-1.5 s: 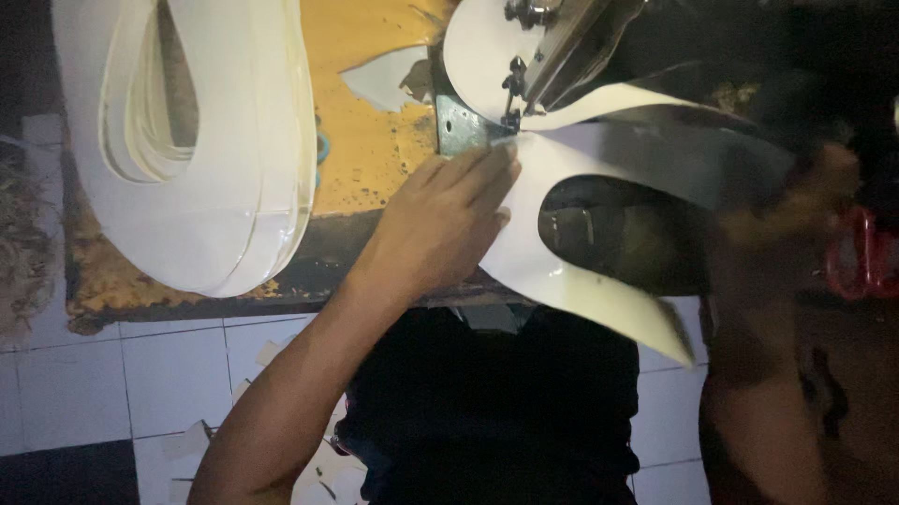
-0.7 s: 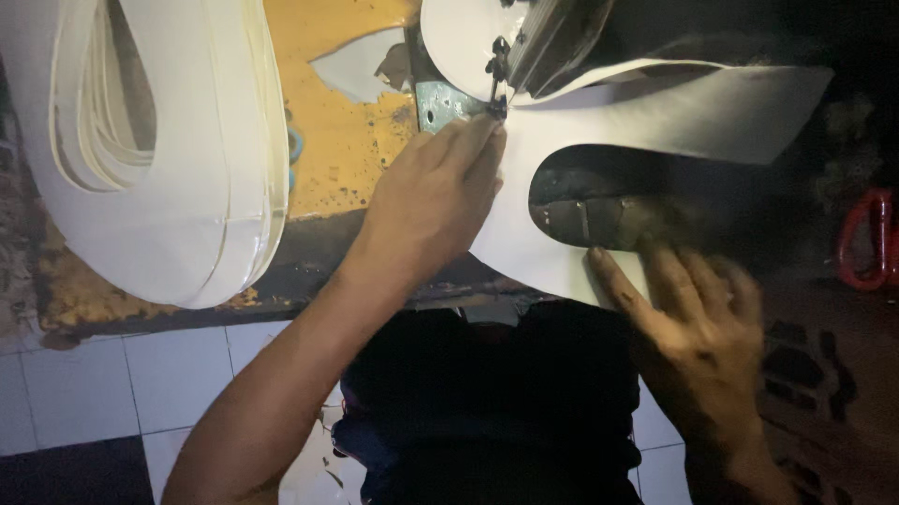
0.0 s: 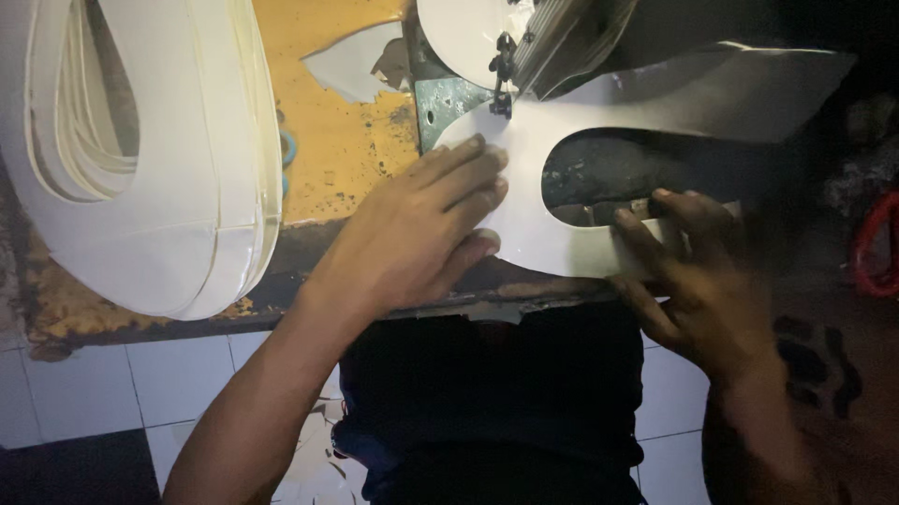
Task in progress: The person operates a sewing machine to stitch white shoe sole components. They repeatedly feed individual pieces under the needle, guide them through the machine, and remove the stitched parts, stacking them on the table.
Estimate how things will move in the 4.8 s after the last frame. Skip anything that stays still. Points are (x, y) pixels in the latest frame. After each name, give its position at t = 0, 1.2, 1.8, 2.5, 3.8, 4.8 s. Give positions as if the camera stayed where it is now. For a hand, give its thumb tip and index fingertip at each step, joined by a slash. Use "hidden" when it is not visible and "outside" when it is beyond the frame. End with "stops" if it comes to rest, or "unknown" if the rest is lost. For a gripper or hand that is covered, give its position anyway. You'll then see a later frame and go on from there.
white U-shaped shoe piece: (524, 180) (526, 147) (532, 130) (529, 117) (485, 43) (485, 43)
white U-shaped shoe piece: (126, 222) (126, 222) (126, 222) (126, 222) (126, 222) (461, 306)
left hand: (496, 244)/(498, 192) (502, 200)/(500, 139) (503, 169)/(476, 118) (501, 133)/(470, 98) (401, 161)/(371, 97) (477, 373)/(527, 362)
right hand: (617, 281)/(622, 218) (636, 265)/(648, 222) (638, 262)/(659, 217) (632, 257)/(657, 211) (652, 248)/(665, 209) (642, 281)/(676, 218)

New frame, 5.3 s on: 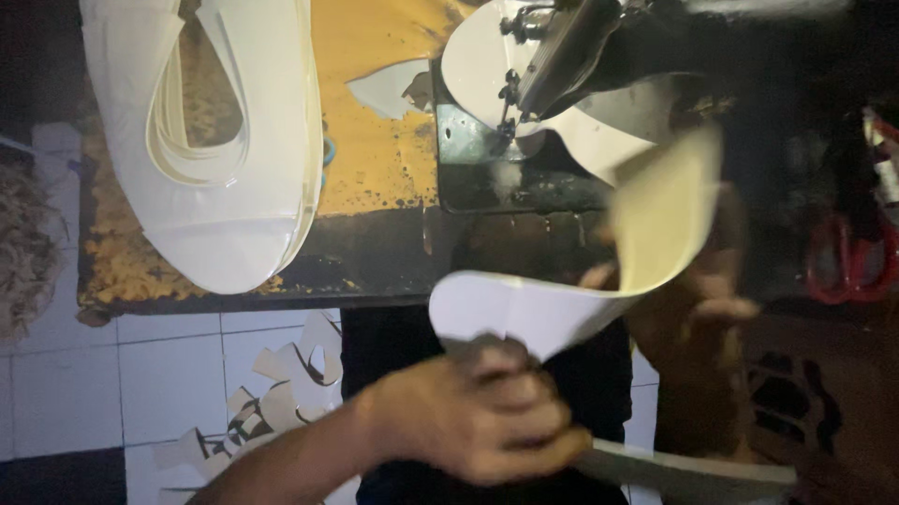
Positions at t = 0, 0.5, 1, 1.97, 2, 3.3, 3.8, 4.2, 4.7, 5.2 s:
white U-shaped shoe piece: (541, 330) (517, 224) (516, 216) (523, 189) (523, 189) (525, 169) (524, 159) (523, 152) (522, 144) (516, 133)
left hand: (536, 436)/(566, 427) (504, 250)/(499, 188) (504, 234)/(505, 169) (513, 210)/(505, 144) (514, 209)/(506, 142) (502, 218)/(500, 170) (504, 204)/(496, 156) (504, 194)/(486, 144) (504, 175)/(480, 127) (501, 158)/(475, 124)
right hand: (714, 289)/(673, 188) (655, 190)/(686, 173) (673, 199)/(687, 179) (681, 191)/(696, 167) (681, 195)/(695, 172) (562, 259)/(561, 236) (565, 255)/(563, 225) stops

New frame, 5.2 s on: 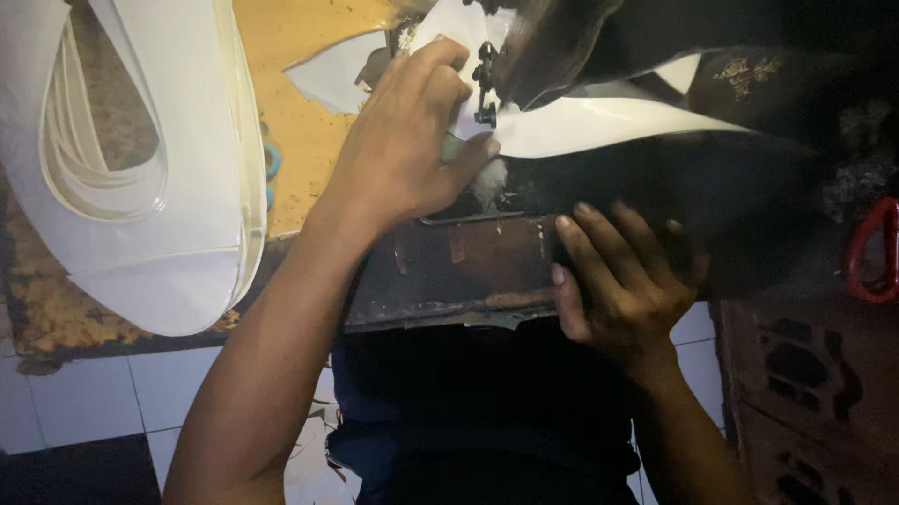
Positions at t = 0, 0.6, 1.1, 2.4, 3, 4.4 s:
white U-shaped shoe piece: (506, 112) (483, 81) (487, 69) (545, 11) (541, 5) (462, 62)
white U-shaped shoe piece: (126, 241) (126, 241) (126, 241) (126, 241) (126, 241) (166, 202)
left hand: (488, 147)/(455, 107) (485, 144)/(470, 71) outside outside outside (210, 159)/(182, 137)
right hand: (565, 260)/(568, 225) (568, 261)/(568, 225) (569, 258)/(575, 225) (663, 65)/(664, 24) (626, 204)/(643, 191) (618, 201)/(617, 202)

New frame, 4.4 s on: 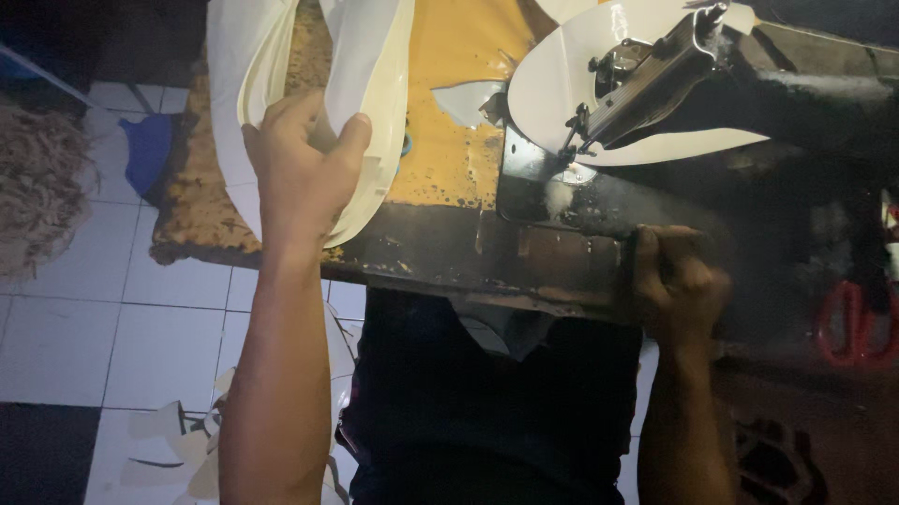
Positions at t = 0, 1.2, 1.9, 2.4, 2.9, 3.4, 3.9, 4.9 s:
white U-shaped shoe piece: (330, 140) (552, 221) (573, 229) (571, 224) (569, 224) (570, 224) (569, 224) (577, 215)
left hand: (363, 123)/(340, 105) (543, 308)/(561, 242) (555, 234)/(567, 189) (550, 214)/(566, 182) (550, 214)/(564, 181) (549, 208)/(562, 174) (538, 237)/(553, 199) (551, 261)/(560, 197)
right hand: (651, 234)/(647, 239) (770, 284)/(746, 277) (584, 241)/(586, 200) (592, 223)/(582, 195) (589, 223)/(581, 196) (591, 240)/(595, 203) (609, 296)/(634, 260) (617, 290)/(639, 254)

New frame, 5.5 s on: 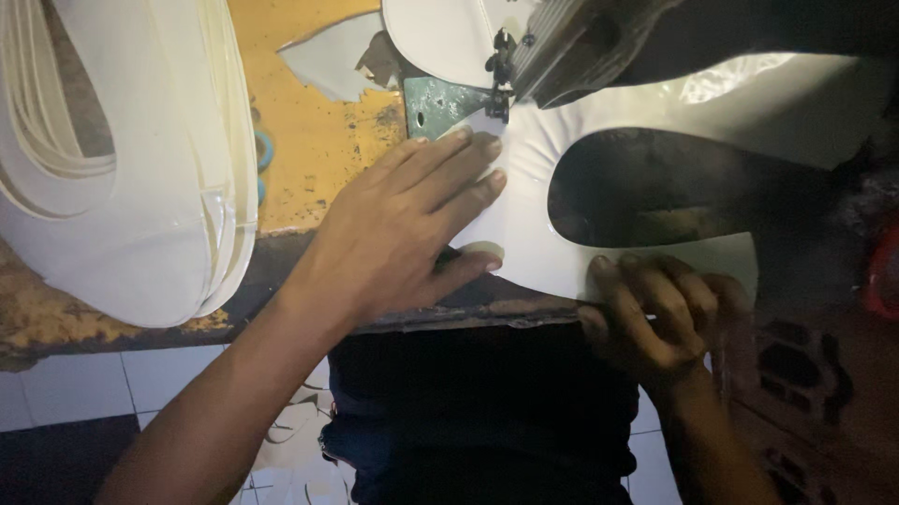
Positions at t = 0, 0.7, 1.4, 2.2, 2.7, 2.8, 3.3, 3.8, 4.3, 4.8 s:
white U-shaped shoe piece: (528, 185) (525, 171) (529, 152) (531, 131) (532, 121) (529, 116) (501, 75) (492, 60) (476, 59) (476, 59)
white U-shaped shoe piece: (98, 236) (98, 236) (98, 236) (98, 236) (98, 236) (98, 236) (98, 236) (98, 236) (134, 184) (149, 196)
left hand: (500, 261)/(496, 176) (503, 245)/(495, 158) (507, 216)/(489, 126) (505, 173)/(467, 108) (502, 146)/(466, 94) (503, 140)/(466, 86) (501, 132)/(470, 45) (503, 131)/(471, 28) (256, 209)/(116, 138) (227, 181)/(95, 124)
right hand: (579, 306)/(598, 270) (597, 307)/(621, 255) (603, 311)/(634, 261) (605, 307)/(636, 255) (607, 303)/(636, 253) (607, 304)/(637, 253) (605, 298)/(633, 249) (605, 295)/(632, 245) (606, 287)/(628, 236) (609, 272)/(631, 226)

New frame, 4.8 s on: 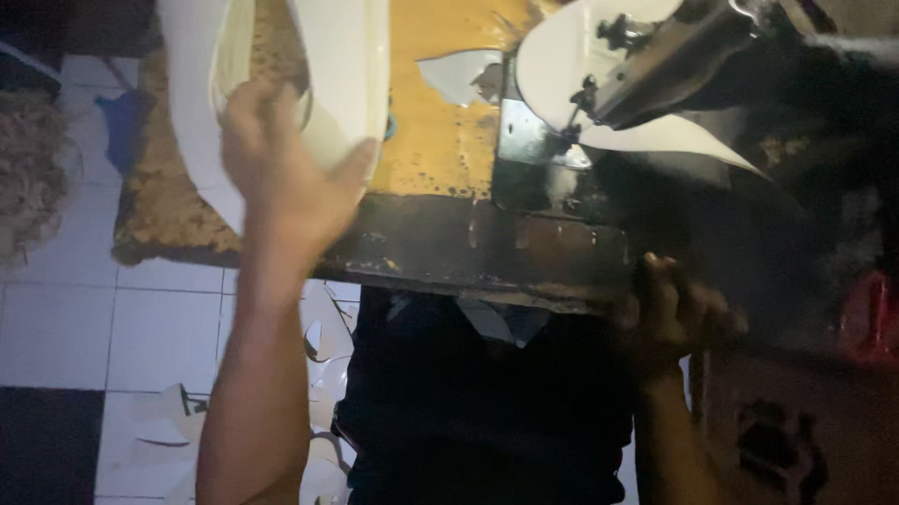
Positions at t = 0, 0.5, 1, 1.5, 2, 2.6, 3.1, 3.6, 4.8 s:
white U-shaped shoe piece: (320, 133) (287, 151) (559, 257) (583, 231) (589, 225) (589, 219) (588, 217) (588, 202) (602, 177)
left hand: (357, 146)/(287, 81) (360, 202)/(270, 112) (546, 302)/(566, 245) (562, 242)/(574, 189) (570, 235)/(582, 179) (570, 233)/(579, 174) (567, 250)/(568, 207) (555, 253)/(564, 206) (574, 209)/(570, 153)
right hand: (632, 291)/(654, 258) (646, 289)/(660, 267) (681, 317)/(693, 305) (705, 312)/(721, 303) (700, 324)/(723, 319) (704, 325)/(708, 328) (676, 323)/(677, 351) (736, 316)/(757, 314) (680, 302)/(717, 283)

